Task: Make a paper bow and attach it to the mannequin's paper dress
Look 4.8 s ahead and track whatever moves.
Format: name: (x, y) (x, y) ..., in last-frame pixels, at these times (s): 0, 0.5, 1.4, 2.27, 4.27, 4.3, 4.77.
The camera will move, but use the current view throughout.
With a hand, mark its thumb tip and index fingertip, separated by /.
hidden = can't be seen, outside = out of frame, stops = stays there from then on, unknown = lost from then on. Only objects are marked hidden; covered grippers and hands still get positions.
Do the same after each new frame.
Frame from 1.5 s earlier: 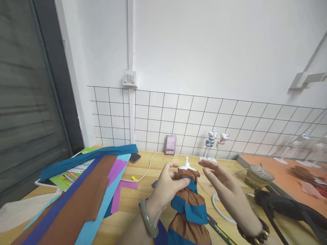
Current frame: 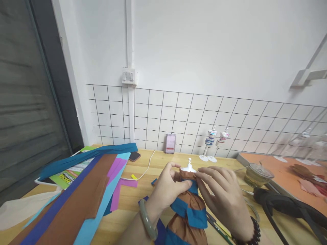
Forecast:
small white mannequin in brown and teal paper dress: (188, 206) (188, 205) (181, 200) (190, 206) (184, 202) (184, 202) (181, 199)
left hand: (193, 182)/(182, 168) (192, 184)/(183, 168) (185, 176)/(179, 162) (192, 185)/(185, 164) (183, 178)/(177, 158) (183, 178)/(176, 158) (180, 176)/(173, 156)
right hand: (201, 180)/(196, 176) (202, 182)/(198, 180) (211, 208)/(209, 202) (212, 203)/(201, 197) unknown

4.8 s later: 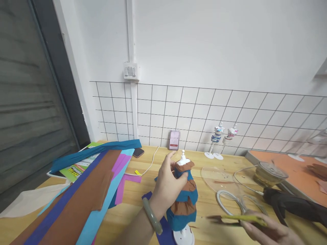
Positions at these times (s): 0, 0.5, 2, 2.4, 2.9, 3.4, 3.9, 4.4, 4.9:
small white mannequin in brown and teal paper dress: (184, 197) (186, 199) (187, 201) stops
green and yellow thread snips: hidden (211, 215) (206, 201) (204, 198) (202, 196) stops
left hand: (183, 174)/(176, 153) (186, 177)/(179, 154) (189, 177)/(180, 155) (189, 179)/(180, 155) (189, 180)/(181, 156) (189, 179)/(181, 156) (190, 179)/(181, 156) (191, 180)/(182, 156) (192, 181)/(184, 157)

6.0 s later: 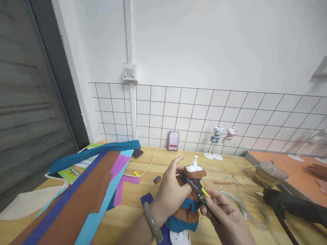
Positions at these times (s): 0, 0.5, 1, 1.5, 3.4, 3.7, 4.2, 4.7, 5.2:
right hand: (207, 199)/(203, 190) (208, 200)/(204, 193) (208, 204)/(204, 195) (212, 206)/(209, 198) (209, 207)/(207, 198) (207, 207)/(205, 197) (207, 206)/(204, 196) (208, 206)/(205, 195) (209, 206)/(207, 196)

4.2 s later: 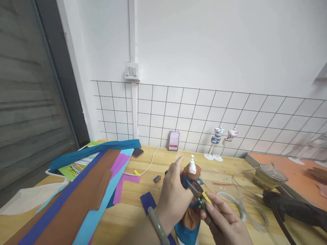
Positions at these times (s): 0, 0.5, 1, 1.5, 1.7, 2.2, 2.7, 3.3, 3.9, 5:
green and yellow thread snips: (202, 199) (202, 200) (203, 200) (205, 200) (205, 200) (206, 200) (209, 202) (212, 199) (210, 201) (207, 201)
left hand: (192, 183)/(183, 158) (193, 183)/(184, 158) (193, 183)/(184, 159) (191, 184)/(183, 159) (192, 183)/(183, 158) (192, 183)/(184, 158) (192, 181)/(184, 158) (193, 178)/(183, 157) (191, 177)/(185, 158) (188, 180)/(188, 163)
right hand: (207, 206)/(205, 196) (208, 206)/(206, 195) (209, 206)/(207, 196) (210, 206)/(209, 197) (210, 206)/(208, 196) (212, 205)/(208, 195) (216, 207)/(213, 197) (219, 205)/(215, 196) (215, 204)/(212, 196) (214, 205)/(209, 197)

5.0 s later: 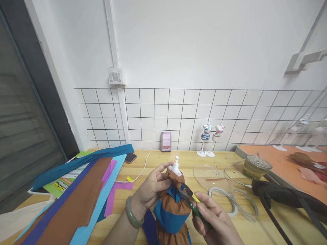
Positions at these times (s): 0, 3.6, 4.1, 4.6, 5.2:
small white mannequin in brown and teal paper dress: (173, 207) (169, 205) (166, 214) (171, 228) (165, 224)
green and yellow thread snips: (193, 201) hidden (206, 231) stops
left hand: (172, 183)/(175, 165) (167, 178)/(169, 166) (171, 183)/(175, 173) (178, 188)/(193, 194) (166, 176)/(173, 174)

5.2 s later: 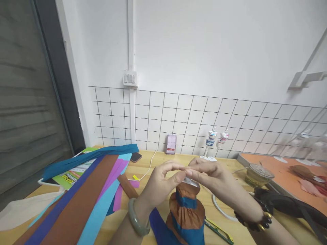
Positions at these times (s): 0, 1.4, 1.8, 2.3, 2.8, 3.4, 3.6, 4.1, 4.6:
small white mannequin in brown and teal paper dress: (186, 214) (171, 203) (172, 204) (171, 204) (172, 204) (175, 206) stops
green and yellow thread snips: (218, 230) hidden (212, 192) (193, 189) stops
left hand: (185, 173)/(189, 172) (170, 161)/(171, 166) (173, 163)/(173, 168) (173, 163)/(176, 168) (172, 160)/(175, 169) (176, 161)/(181, 169) (176, 162)/(180, 168) (176, 162)/(180, 170) (177, 164)/(179, 173)

